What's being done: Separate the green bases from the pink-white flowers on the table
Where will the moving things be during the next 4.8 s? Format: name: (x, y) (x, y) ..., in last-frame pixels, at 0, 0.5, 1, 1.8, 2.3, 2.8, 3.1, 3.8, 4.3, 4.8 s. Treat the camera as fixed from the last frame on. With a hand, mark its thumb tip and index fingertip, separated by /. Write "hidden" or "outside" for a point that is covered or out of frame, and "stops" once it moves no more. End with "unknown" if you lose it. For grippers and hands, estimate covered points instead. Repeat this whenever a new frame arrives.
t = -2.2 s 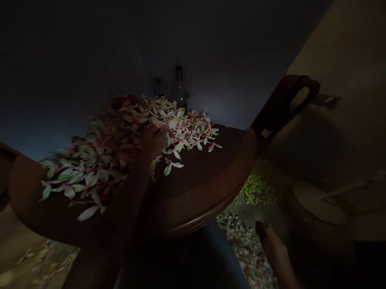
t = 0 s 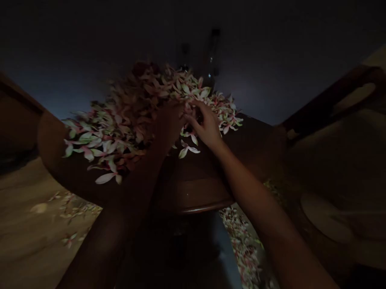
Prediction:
pink-white flower: (189, 108) (196, 118) (202, 115) (199, 115) (199, 115) (201, 112) (203, 112) (200, 115) stops
left hand: (189, 113)/(191, 107) (194, 121)/(198, 111) (187, 100)/(195, 107) (199, 113)/(200, 115) (198, 113)/(200, 114) (194, 105)/(196, 102) (197, 108)/(199, 108) (199, 116)/(197, 115) (199, 115)/(202, 112) (198, 114)/(203, 111)
right hand: (186, 115)/(189, 103) (194, 120)/(197, 111) (210, 106)/(210, 111) (200, 114)/(201, 111) (201, 113)/(202, 109) (206, 108)/(207, 104) (209, 105)/(207, 105) (201, 112)/(202, 114) stops

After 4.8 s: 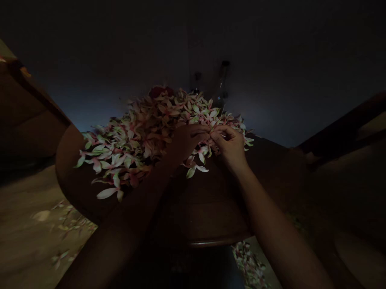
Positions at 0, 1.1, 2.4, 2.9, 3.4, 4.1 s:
left hand: (207, 134)/(212, 131) (210, 133)/(212, 133) (203, 135)/(206, 130) (204, 135)/(204, 136) (201, 130)/(196, 137) (205, 135)/(202, 142)

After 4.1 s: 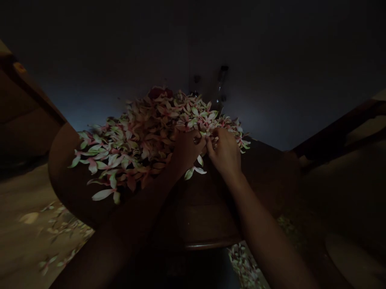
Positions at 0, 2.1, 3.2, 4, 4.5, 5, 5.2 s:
pink-white flower: (206, 136) (212, 141) (198, 142) (205, 153) hidden hidden hidden
pink-white flower: hidden hidden hidden hidden (185, 118) (194, 130) (196, 134)
left hand: (204, 138)/(201, 144) (193, 132)/(194, 135) (193, 135)/(191, 139) (176, 124)/(171, 132) (187, 121)/(184, 129) (190, 124)/(194, 125) (190, 129)/(194, 132)
right hand: (209, 138)/(210, 134) (219, 130)/(217, 129) (197, 149)/(191, 149) (219, 159)/(215, 151) unknown

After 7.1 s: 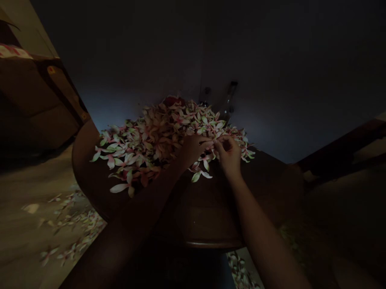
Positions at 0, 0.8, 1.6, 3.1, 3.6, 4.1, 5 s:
pink-white flower: (213, 145) (228, 137) (227, 138) (231, 141) hidden hidden hidden
pink-white flower: hidden hidden hidden hidden (197, 125) (195, 129) (209, 134)
left hand: (212, 142)/(214, 144) (192, 135)/(193, 140) (198, 129)/(199, 133) (176, 122)/(179, 128) (194, 125)/(196, 130) (192, 125)/(193, 131) (208, 137)/(210, 134)
right hand: (215, 140)/(217, 141) (233, 136)/(228, 140) (230, 137)/(234, 139) (233, 150)/(232, 142) unknown

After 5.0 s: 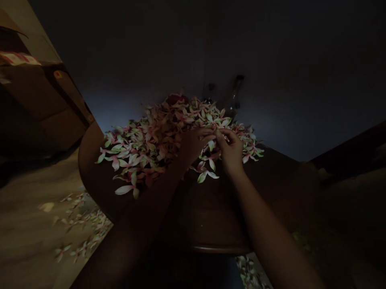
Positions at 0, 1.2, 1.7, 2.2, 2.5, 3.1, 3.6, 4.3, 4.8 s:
pink-white flower: (215, 132) (213, 135) (225, 131) (239, 129) (216, 137) (224, 141) hidden hidden hidden
pink-white flower: hidden hidden hidden hidden hidden hidden hidden (214, 139) (217, 147)
left hand: (214, 135)/(216, 132) (210, 133)/(210, 135) (183, 125)/(189, 132) (191, 125)/(193, 125) (211, 126)/(212, 131) (205, 121)/(213, 121) (214, 156)/(214, 154) (215, 138)/(214, 139) (219, 144)/(219, 142)
right hand: (217, 133)/(216, 132) (214, 137)/(215, 137) (226, 130)/(225, 136) (247, 129)/(243, 132) (221, 131)/(224, 135) (228, 141)/(233, 142) unknown

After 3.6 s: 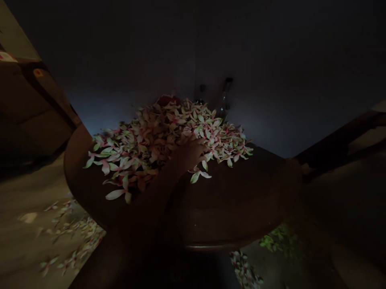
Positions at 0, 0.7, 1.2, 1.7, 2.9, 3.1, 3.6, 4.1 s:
pink-white flower: hidden (207, 140) (209, 148) stops
left hand: (207, 157)/(207, 155) (208, 140)/(207, 141) (211, 145)/(212, 144) (211, 143)/(211, 143) stops

